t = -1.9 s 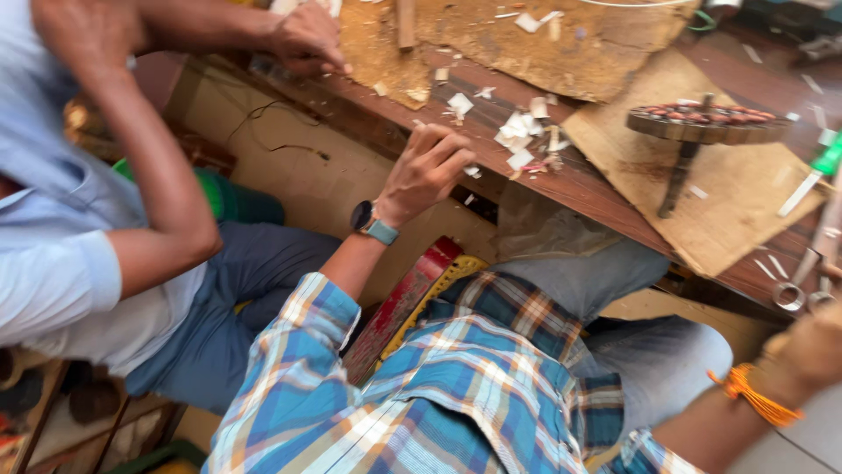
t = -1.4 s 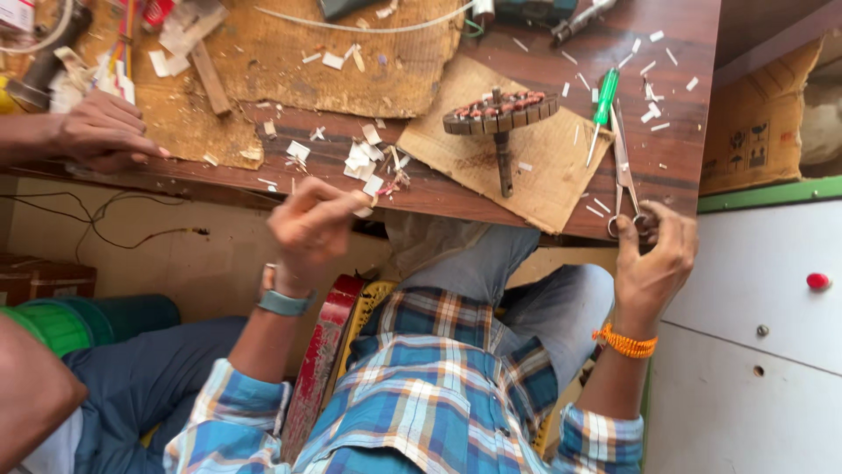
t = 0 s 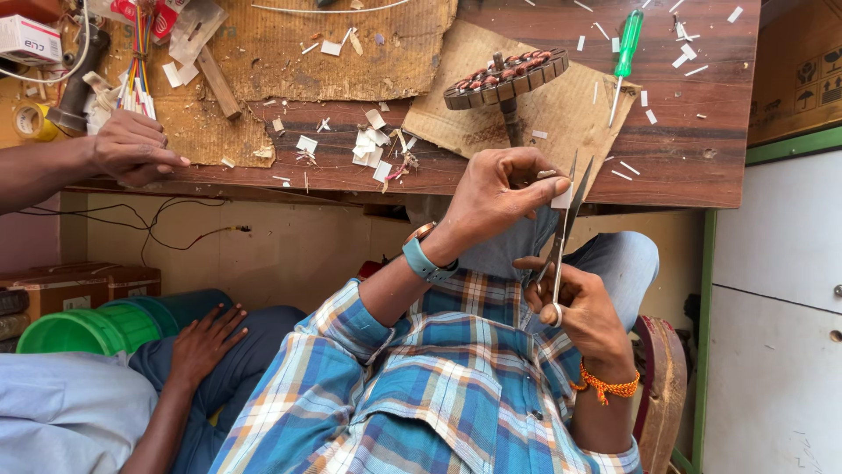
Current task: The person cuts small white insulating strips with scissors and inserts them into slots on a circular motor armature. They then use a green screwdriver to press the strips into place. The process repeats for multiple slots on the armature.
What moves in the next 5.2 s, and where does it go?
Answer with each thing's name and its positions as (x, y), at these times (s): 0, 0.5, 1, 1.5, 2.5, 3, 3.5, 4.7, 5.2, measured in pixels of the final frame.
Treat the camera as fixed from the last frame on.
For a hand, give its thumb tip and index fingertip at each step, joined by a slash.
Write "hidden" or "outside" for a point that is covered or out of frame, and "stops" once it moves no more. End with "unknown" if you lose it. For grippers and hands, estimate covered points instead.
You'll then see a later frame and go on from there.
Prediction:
metal scissors: (562, 240) (561, 237) (558, 230) (670, 226) (643, 281) (678, 322) (673, 245) (710, 178) (658, 204)
small white insulating strip: (562, 196) (561, 194) (551, 187) hidden hidden (588, 322) hidden hidden (608, 152)
left hand: (564, 183)/(560, 184) (562, 181)/(558, 182) (555, 174)/(549, 176) (547, 229)/(563, 189) (564, 301)/(574, 294) (590, 337)/(603, 320) (592, 257)/(592, 240) (628, 125)/(628, 127) (601, 145)/(605, 143)
right hand: (541, 317)/(521, 267) (540, 315)/(522, 265) (533, 301)/(522, 269) (608, 254)/(604, 210) (569, 298)/(577, 271) (586, 326)/(599, 305) (587, 256)/(606, 234) (625, 192)/(640, 175) (595, 239)/(604, 214)

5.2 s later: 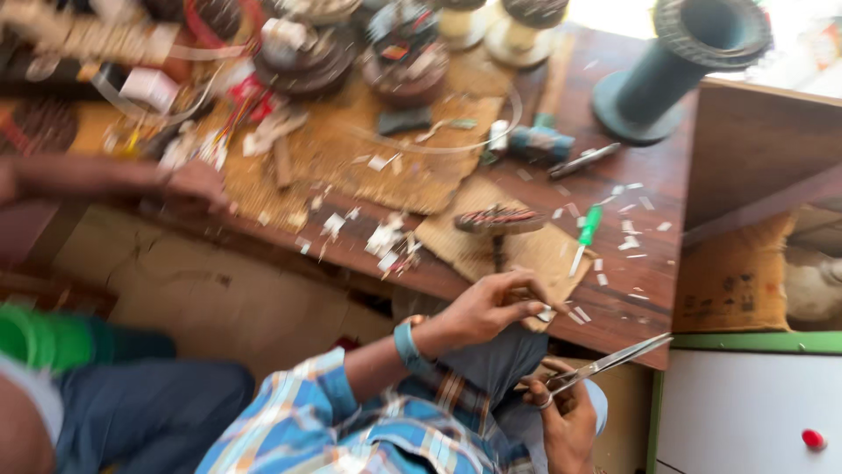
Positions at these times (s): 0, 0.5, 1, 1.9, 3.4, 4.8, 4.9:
metal scissors: (591, 370) (518, 394) (501, 362) (481, 351) (492, 364) (538, 386) (559, 377)
small white insulating strip: (545, 315) (505, 327) (508, 313) (483, 309) (497, 327) (495, 326) (501, 321)
left hand: (540, 308)/(544, 307) (499, 318)/(505, 317) (505, 305)/(508, 305) (481, 301)/(484, 302) (498, 316)/(498, 319) (492, 317)/(494, 317) (487, 319)/(493, 318)
right hand: (534, 387)/(546, 367) (481, 434)/(482, 395) (480, 437)/(468, 397) (459, 427)/(457, 374) (475, 440)/(469, 380) (486, 440)/(509, 382) (501, 423)/(527, 369)

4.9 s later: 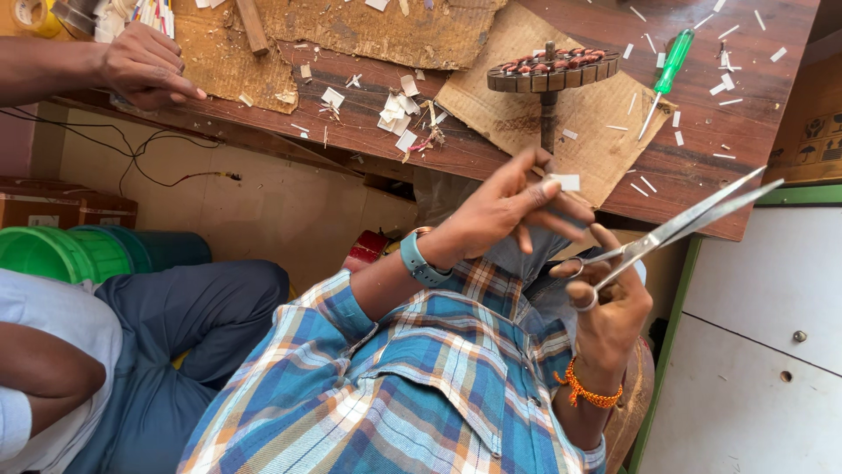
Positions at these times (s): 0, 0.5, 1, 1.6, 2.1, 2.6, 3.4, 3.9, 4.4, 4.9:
metal scissors: (650, 241) (557, 254) (546, 246) (704, 196) (676, 166) (693, 141) stops
small white insulating strip: (566, 183) (569, 191) (550, 190) (540, 180) (543, 203) (557, 183) (561, 176) (552, 144) (566, 159) (562, 169)
left hand: (550, 182)/(555, 180) (555, 185)/(562, 183) (543, 183)/(546, 186) (528, 178)/(532, 175) (530, 202)/(534, 195) (544, 187)/(548, 180) (553, 171)/(552, 171) (536, 157)/(530, 145) (547, 161)/(554, 145) (552, 169)/(558, 159)
right hand: (569, 291)/(591, 233) (526, 326)/(526, 256) (509, 315)/(518, 263) (653, 249)/(699, 227) (668, 220)/(681, 221) (560, 193)/(565, 164) (568, 183)/(575, 164) (556, 135)/(549, 128) (579, 161)/(582, 146) (570, 165)/(580, 159)

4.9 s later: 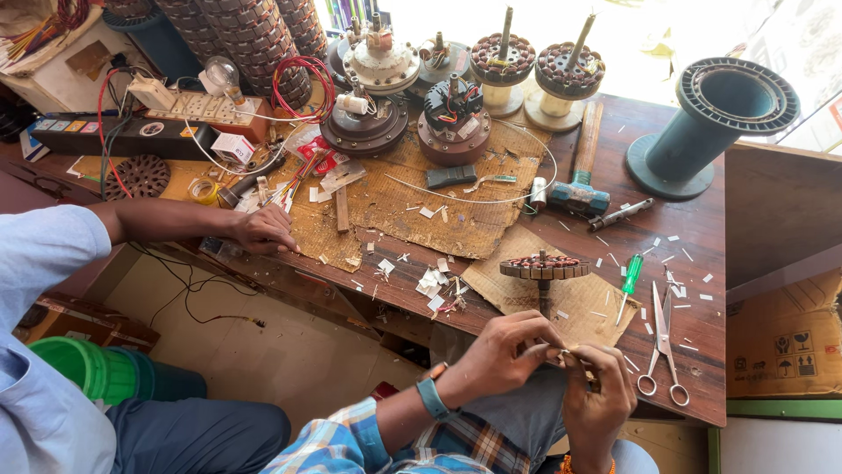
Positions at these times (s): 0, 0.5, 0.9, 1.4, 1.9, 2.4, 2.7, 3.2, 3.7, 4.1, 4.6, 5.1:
circular motor armature with shaft: (545, 269) (545, 269) (545, 269) (545, 269) (545, 269) (545, 269) (545, 269) (560, 273) (575, 280) (568, 306) (575, 291) (578, 287)
small white insulating strip: (563, 354) (557, 364) (556, 364) (557, 363) (552, 378) (553, 369) (609, 420) outside outside (628, 369) (582, 310) (597, 304)
left hand: (555, 352)/(559, 344) (551, 362)/(551, 359) (551, 362)/(546, 355) (548, 362)/(547, 352) (538, 385)/(554, 365) (548, 378)/(552, 367) (548, 324)/(557, 266) (542, 291)/(562, 241) (566, 288)/(584, 239) (568, 314)/(591, 275) (575, 308)/(585, 265) (586, 300)/(593, 279)
right hand: (569, 352)/(577, 349) (556, 370)/(567, 367) (560, 370)/(567, 355) (558, 362)/(566, 355) (563, 380)/(561, 372) (561, 378)/(557, 371) (616, 417)/(608, 408) (688, 473)/(692, 462) outside (632, 363)/(644, 371) (583, 307)/(592, 311) (600, 301)/(611, 302)

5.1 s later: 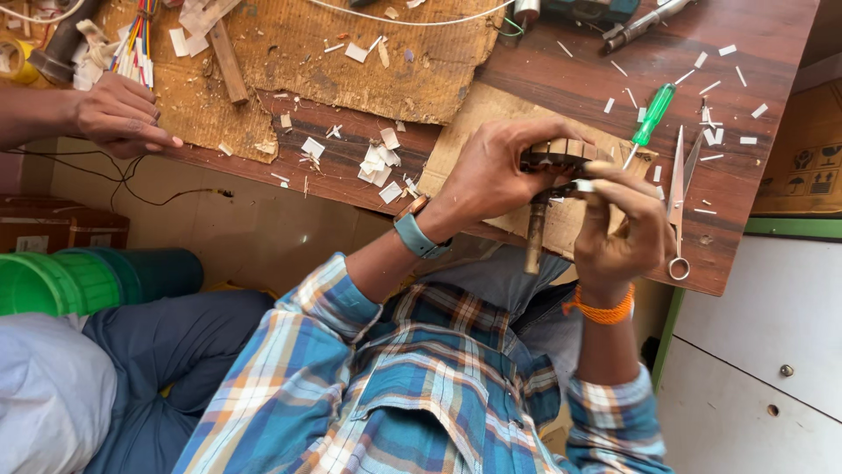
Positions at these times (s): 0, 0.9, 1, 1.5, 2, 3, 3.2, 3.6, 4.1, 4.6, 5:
circular motor armature with shaft: (560, 158) (557, 185) (551, 187) (574, 191) (574, 187) (552, 193) (546, 190) (524, 207) (531, 219) stops
small white insulating strip: (583, 186) (582, 197) (577, 201) (584, 203) (587, 199) hidden hidden (532, 224) (539, 234) hidden hidden
left hand: (570, 175)/(583, 144) (572, 208)/(588, 168) (563, 208)/(584, 170) (567, 210)/(581, 181) (573, 208)/(573, 177) (543, 210)/(555, 188) (537, 206)/(562, 181) (519, 228)/(552, 180) (526, 237)/(521, 200) (530, 237)/(518, 198) (528, 243)/(513, 208)
right hand: (589, 181)/(603, 182) (586, 198)/(597, 192) (581, 202)/(595, 199) (593, 208)/(601, 209) (591, 209)/(591, 202) (578, 227)/(561, 209) (560, 206)/(552, 199) (522, 221)/(554, 179) (535, 237)/(560, 194) (540, 241)/(563, 202) (531, 239)/(554, 210)

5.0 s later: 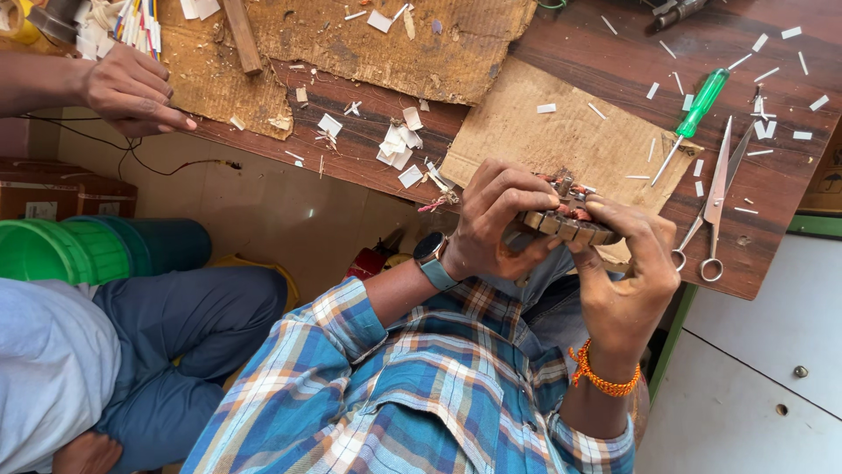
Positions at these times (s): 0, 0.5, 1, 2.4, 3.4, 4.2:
circular motor armature with shaft: (568, 217) (561, 209) (576, 207) (561, 182) (565, 187) (568, 190)
green screwdriver: (692, 120) (692, 120) (692, 120) (648, 259) (621, 268) (670, 253)
left hand: (563, 238)/(552, 200) (557, 239)/(551, 206) (565, 222)/(561, 184) (536, 214)/(566, 176) (534, 208)/(569, 180) (536, 216)/(581, 167)
right hand: (565, 234)/(595, 205) (561, 227)/(587, 214) (584, 214)/(605, 196) (627, 264)/(678, 242) (576, 251)/(596, 234) (635, 243)/(668, 236)

